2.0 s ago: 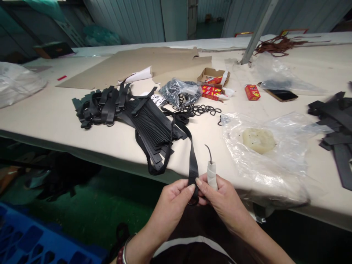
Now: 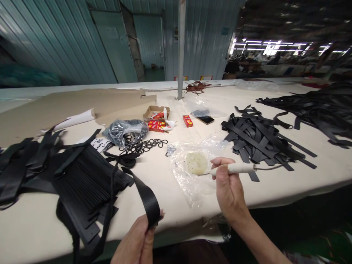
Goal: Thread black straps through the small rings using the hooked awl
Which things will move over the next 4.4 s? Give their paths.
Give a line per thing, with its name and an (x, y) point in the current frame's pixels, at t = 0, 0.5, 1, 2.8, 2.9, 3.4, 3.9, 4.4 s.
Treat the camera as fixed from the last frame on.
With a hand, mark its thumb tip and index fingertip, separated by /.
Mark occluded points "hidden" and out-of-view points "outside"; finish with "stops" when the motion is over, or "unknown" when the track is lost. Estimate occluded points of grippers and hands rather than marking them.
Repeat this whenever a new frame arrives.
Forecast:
white-handled hooked awl: (234, 169) (221, 159) (230, 161) (226, 197) (207, 184) (168, 223) (166, 226) (164, 229)
black webbing strap: hidden hidden (134, 200) (148, 203) (148, 202) (148, 213) stops
right hand: (219, 166)/(211, 165) (209, 157)/(207, 161) (218, 154)/(216, 160) (231, 172)/(213, 191) (190, 186)/(188, 200) (154, 231)/(159, 244) (153, 234)/(163, 249) (148, 247)/(158, 248)

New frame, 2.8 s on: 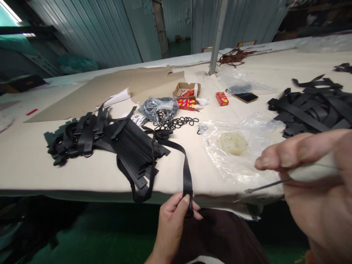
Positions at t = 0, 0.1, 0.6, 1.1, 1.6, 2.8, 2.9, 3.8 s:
white-handled hooked awl: (313, 172) (271, 158) (209, 189) (206, 191) (203, 193) (200, 195) (200, 197) (195, 199)
black webbing strap: (186, 170) (186, 170) (189, 178) (190, 178) (188, 177) (184, 182) (182, 184) (170, 186)
small black ring: (189, 216) (190, 215) (198, 228) (198, 228) (196, 225) (189, 230) (184, 231) hidden
left hand: (188, 193)/(197, 205) (189, 194)/(196, 203) (194, 205)/(207, 210) (195, 201)/(203, 217) (194, 205)/(203, 212) (185, 212)/(198, 217) (183, 219)/(194, 219) (162, 220)/(165, 221)
right hand: (334, 143)/(286, 164) (247, 158)/(239, 172) (196, 191)/(199, 203) (196, 194)/(202, 207) (190, 202)/(197, 206) (190, 202)/(193, 214) (189, 205)/(189, 212) (183, 206)/(186, 208)

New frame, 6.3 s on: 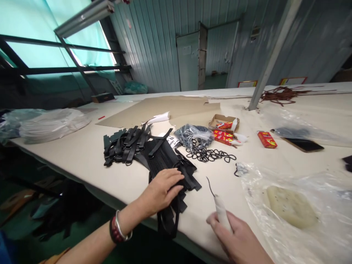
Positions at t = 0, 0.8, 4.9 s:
white-handled hooked awl: (222, 214) (208, 183) hidden
left hand: (180, 187)/(184, 178) (179, 195)/(186, 187) unknown
right hand: (208, 217)/(208, 226) (205, 187)/(207, 192) unknown

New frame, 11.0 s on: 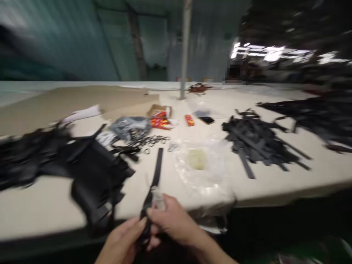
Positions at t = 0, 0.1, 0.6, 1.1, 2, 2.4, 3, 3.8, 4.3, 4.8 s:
white-handled hooked awl: (159, 201) (157, 200) (154, 203) (154, 204) (226, 160) (214, 156) (223, 164) (188, 185) (178, 182) (199, 170)
black webbing strap: (155, 180) (149, 184) (141, 188) (142, 186) (145, 180) (147, 178) (144, 189) (148, 192) stops
small black ring: hidden hidden (134, 248) (135, 244) hidden hidden hidden hidden hidden (147, 250)
left hand: (158, 210)/(165, 210) (145, 220)/(152, 228) (141, 220)/(148, 228) (139, 218)/(147, 224) unknown
right hand: (141, 214)/(137, 223) (141, 209)/(148, 216) (139, 211)/(147, 217) (139, 210)/(147, 216) (221, 157)/(214, 157) (208, 155)/(206, 156) (218, 155)/(212, 162) (186, 176)/(177, 188) (163, 184)/(165, 198) (178, 177)/(175, 191)

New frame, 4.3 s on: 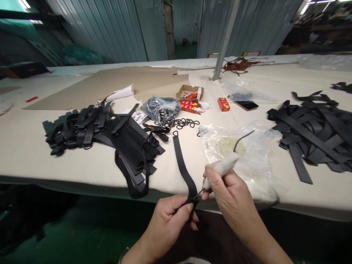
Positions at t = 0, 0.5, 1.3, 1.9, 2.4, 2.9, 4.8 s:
white-handled hooked awl: (221, 169) (259, 161) (199, 196) (203, 179) (200, 185) (204, 188) (206, 198)
black webbing strap: (184, 171) (183, 173) (185, 174) (188, 164) (188, 168) (186, 173) (193, 181)
small black ring: hidden (182, 219) (185, 226) (185, 202) (183, 215) (186, 218) (190, 229)
left hand: (193, 203)/(200, 217) (185, 198)/(193, 210) (190, 203)/(195, 216) (191, 185)/(196, 193) (184, 183)/(194, 203) (184, 192)/(198, 197) (194, 205)/(199, 220)
right hand: (205, 166)/(203, 180) (228, 164)/(219, 177) (186, 195)/(192, 206) (191, 175)/(190, 187) (186, 184)/(187, 198) (191, 187)/(192, 201) (192, 198)/(196, 211)

